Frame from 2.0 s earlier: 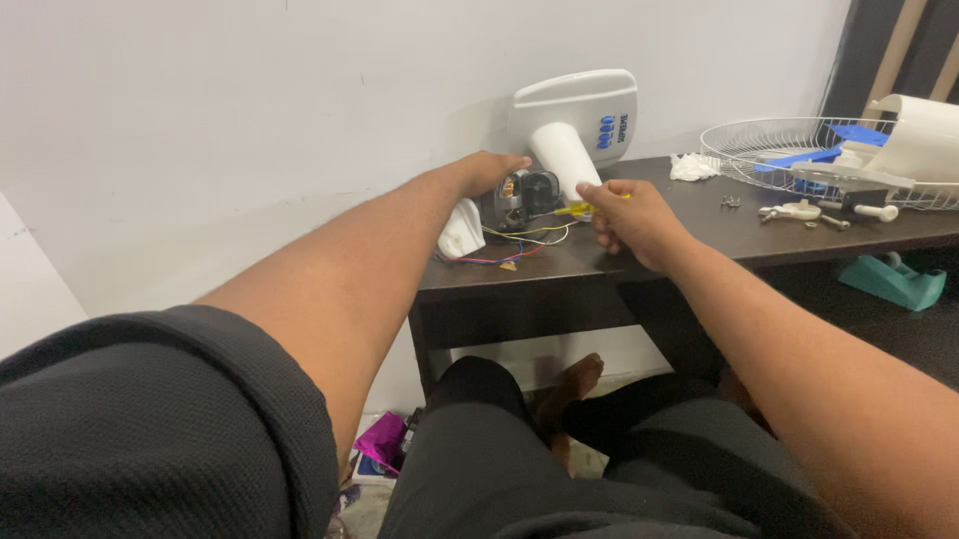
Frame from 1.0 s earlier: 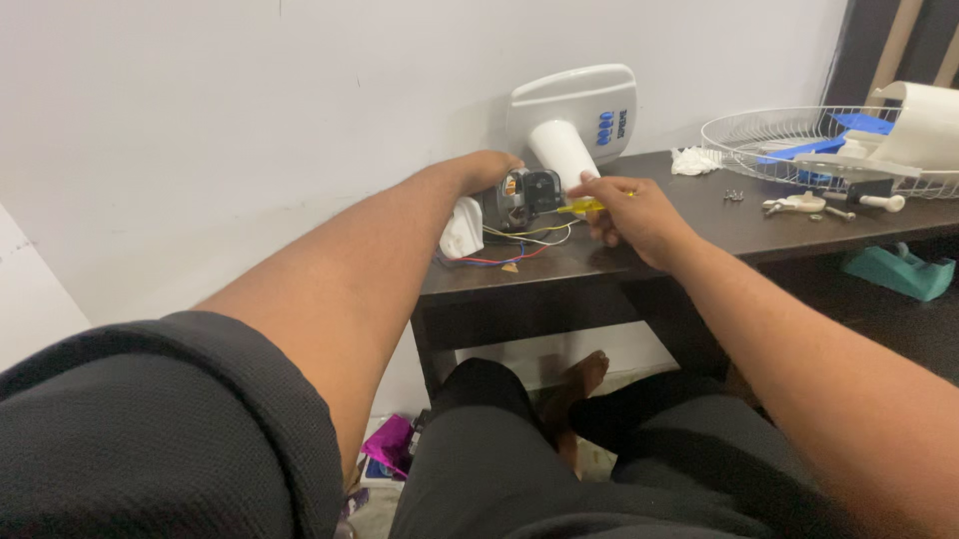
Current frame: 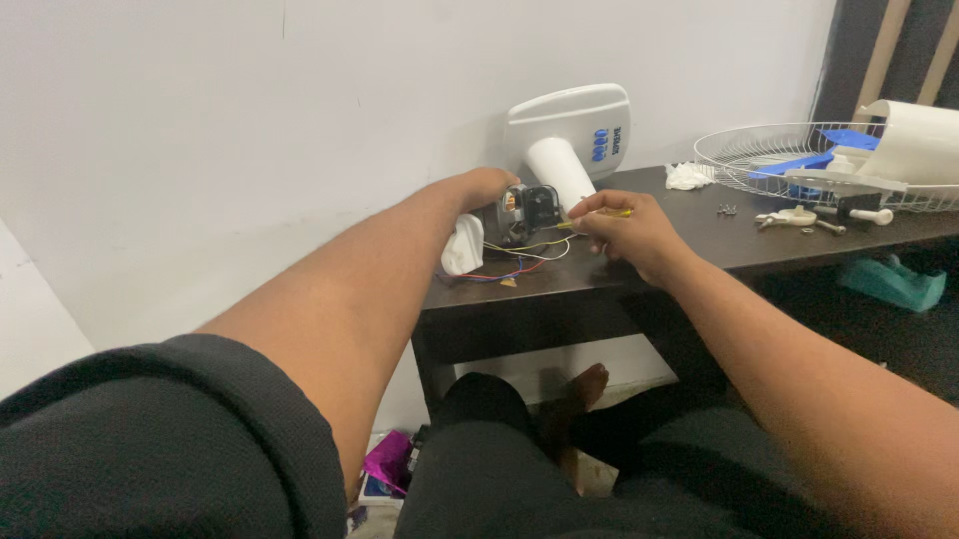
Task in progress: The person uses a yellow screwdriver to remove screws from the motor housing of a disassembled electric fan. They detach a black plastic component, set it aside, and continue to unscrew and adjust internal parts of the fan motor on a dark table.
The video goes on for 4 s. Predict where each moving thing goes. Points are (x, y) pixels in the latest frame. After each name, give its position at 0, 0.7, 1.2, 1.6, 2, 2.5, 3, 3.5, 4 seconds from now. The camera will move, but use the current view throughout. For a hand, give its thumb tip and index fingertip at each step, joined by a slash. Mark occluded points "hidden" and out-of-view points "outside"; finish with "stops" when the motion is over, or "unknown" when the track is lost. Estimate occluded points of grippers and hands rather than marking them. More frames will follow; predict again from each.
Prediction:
yellow screwdriver: (577, 222) (577, 225) (577, 223) (597, 216) (567, 242) (559, 242) (551, 241) stops
right hand: (577, 220)/(572, 218) (582, 211)/(569, 220) (578, 226)/(581, 217) (600, 195)/(592, 209) (551, 256)/(556, 248) (539, 235)/(556, 241) (535, 225)/(553, 236) (535, 222)/(550, 231) (533, 216)/(550, 226)

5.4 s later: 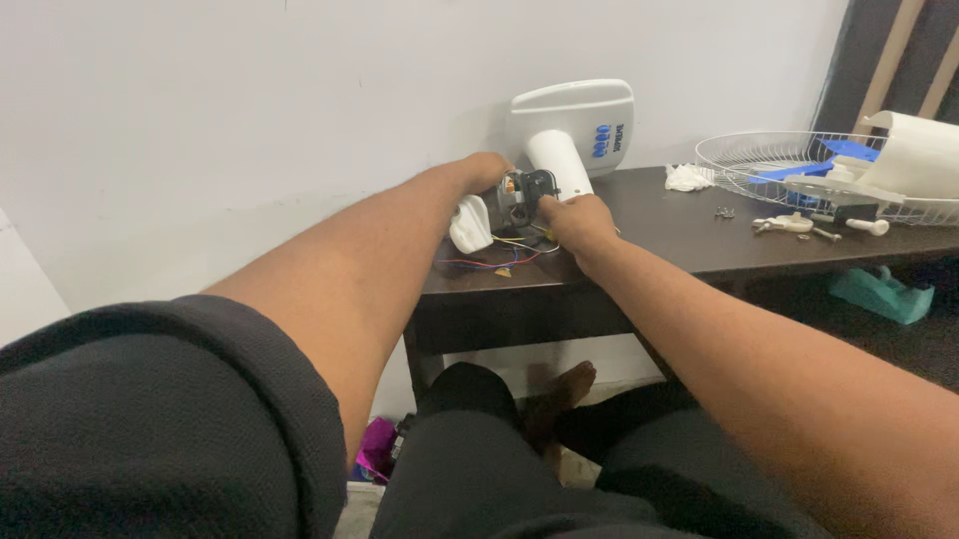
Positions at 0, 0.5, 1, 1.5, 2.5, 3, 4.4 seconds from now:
right hand: (543, 204)/(548, 224) (578, 189)/(584, 202) (583, 198)/(584, 192) (608, 184)/(621, 158) (672, 242)/(682, 229) (666, 242)/(675, 239) (654, 233)/(678, 222)

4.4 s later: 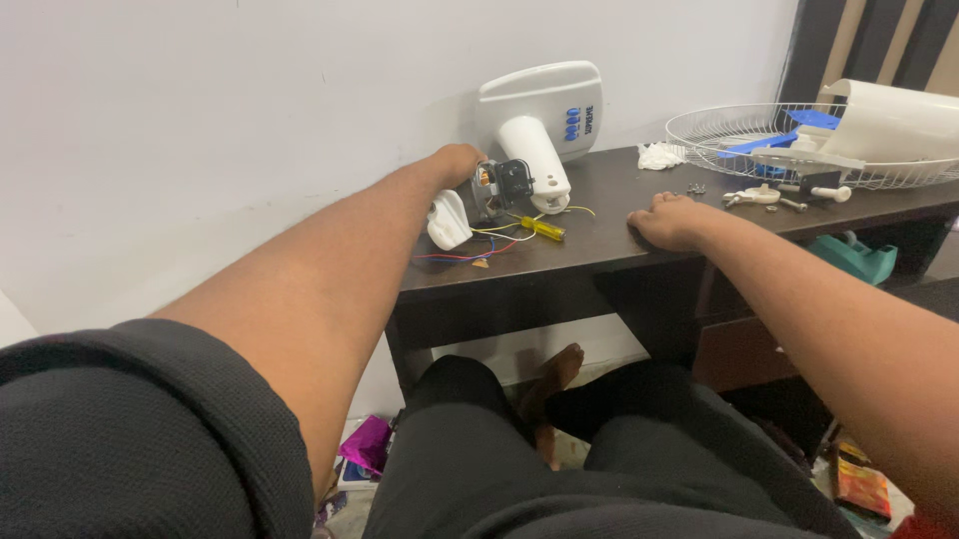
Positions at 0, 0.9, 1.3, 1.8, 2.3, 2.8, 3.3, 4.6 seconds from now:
right hand: (632, 214)/(655, 201) (641, 206)/(670, 197) (652, 206)/(674, 218) (649, 207)/(673, 216) (650, 207)/(672, 210) (646, 207)/(672, 201) (641, 210)/(671, 198) (641, 208)/(672, 194)

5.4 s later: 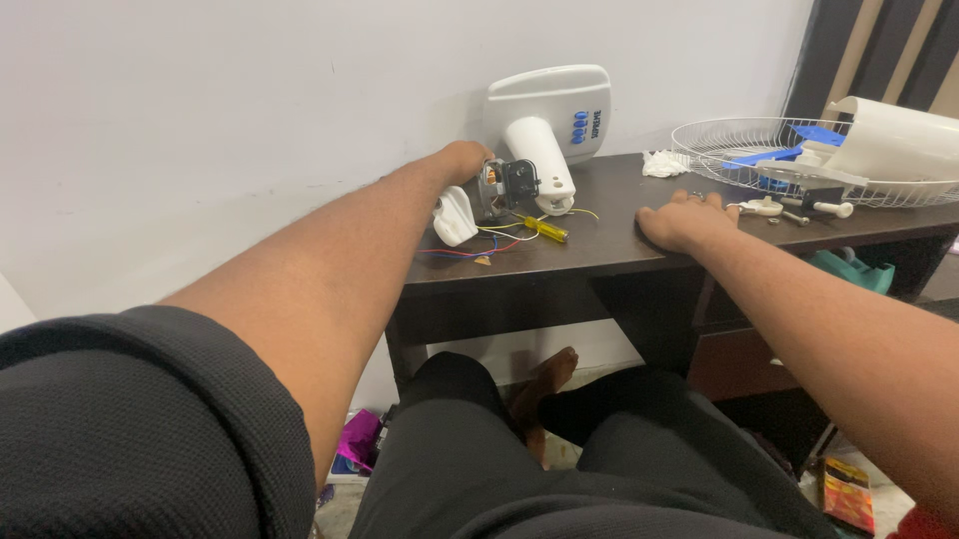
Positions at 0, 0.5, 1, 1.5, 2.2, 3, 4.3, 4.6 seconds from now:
yellow screwdriver: (539, 228) (539, 228) (539, 228) (539, 228) (539, 228) (539, 228) (541, 226) (569, 207)
right hand: (646, 215)/(678, 202) (646, 214)/(679, 201) (645, 213)/(680, 199) (643, 212)/(682, 196) (647, 212)/(674, 212) (644, 211)/(666, 214) (549, 229)/(562, 228) (586, 191)/(580, 202)

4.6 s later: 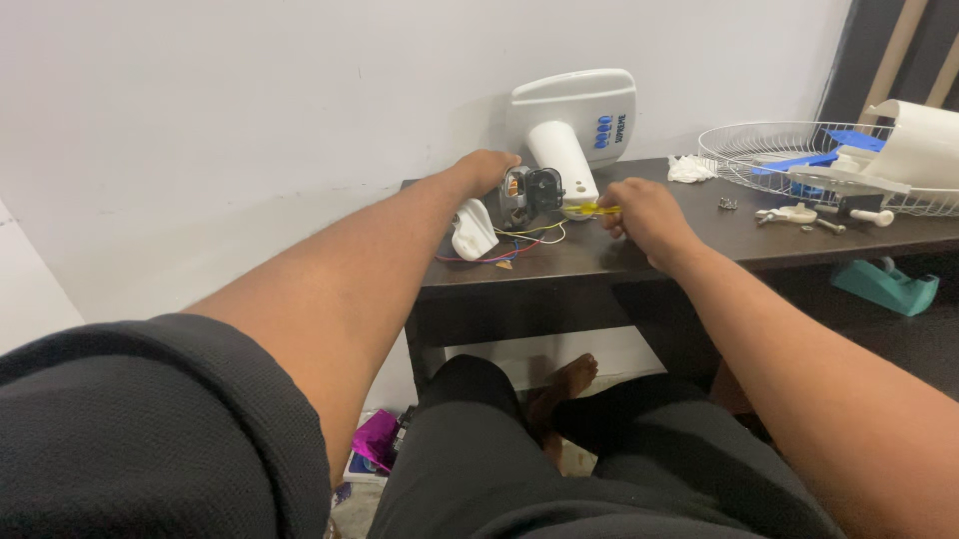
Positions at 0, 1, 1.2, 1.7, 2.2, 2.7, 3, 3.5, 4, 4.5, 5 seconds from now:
yellow screwdriver: (590, 210) (553, 152) (555, 152) (557, 166) (565, 172) (559, 172) (557, 174) (573, 166) (585, 170) (587, 173) (595, 186)
left hand: (518, 161)/(511, 167) (516, 161)/(516, 160) (517, 151)/(510, 166) (516, 150)/(507, 163) (513, 152)/(519, 157) (524, 148)/(527, 158) (524, 152)/(529, 158) (537, 142)/(532, 159) (549, 157)/(533, 172) (532, 145)/(534, 176) (528, 154)/(526, 181)
right hand: (610, 194)/(603, 205) (531, 188)/(552, 171) (536, 190)/(553, 170) (534, 200)/(548, 174) (544, 200)/(562, 183) (534, 206)/(563, 197) (542, 208)/(565, 196) (546, 187)/(564, 179) (603, 159)/(590, 157) (596, 162)/(596, 171) (606, 169)/(601, 180)

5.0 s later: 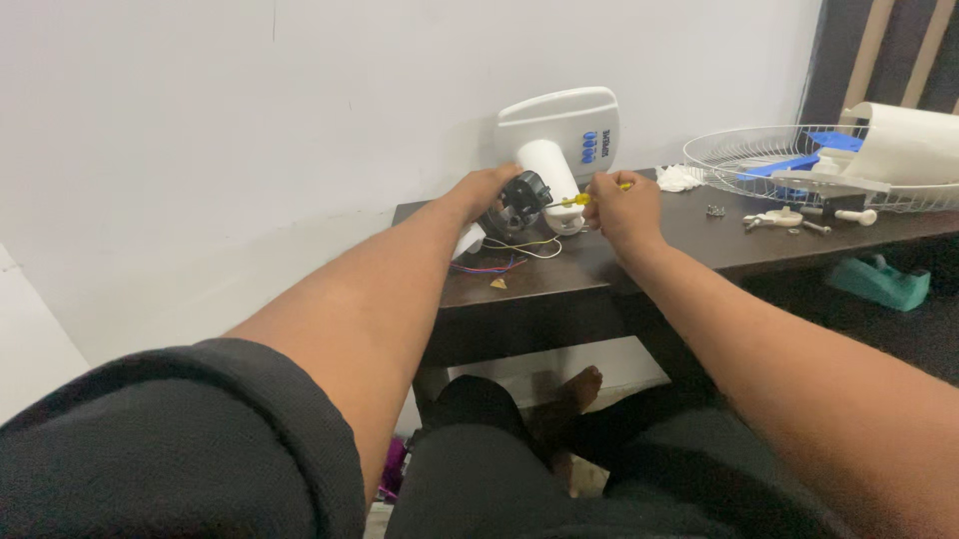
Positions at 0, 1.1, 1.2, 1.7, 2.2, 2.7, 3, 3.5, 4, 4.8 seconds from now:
left hand: (518, 171)/(517, 197) (516, 171)/(510, 192) (516, 172)/(509, 180) (572, 179)/(527, 187) (560, 226)/(516, 196) (547, 210)/(525, 198) (556, 199)/(530, 192) (558, 193)/(527, 188) (556, 190)/(521, 190) (556, 187)/(526, 196)
right hand: (594, 182)/(590, 193) (588, 186)/(581, 194) (588, 187)/(578, 195) (605, 175)/(598, 191) (612, 174)/(604, 188) (587, 183)/(585, 188) (590, 185)/(586, 198) (578, 193)/(577, 201) (576, 195)/(577, 204) (592, 172)/(580, 198)

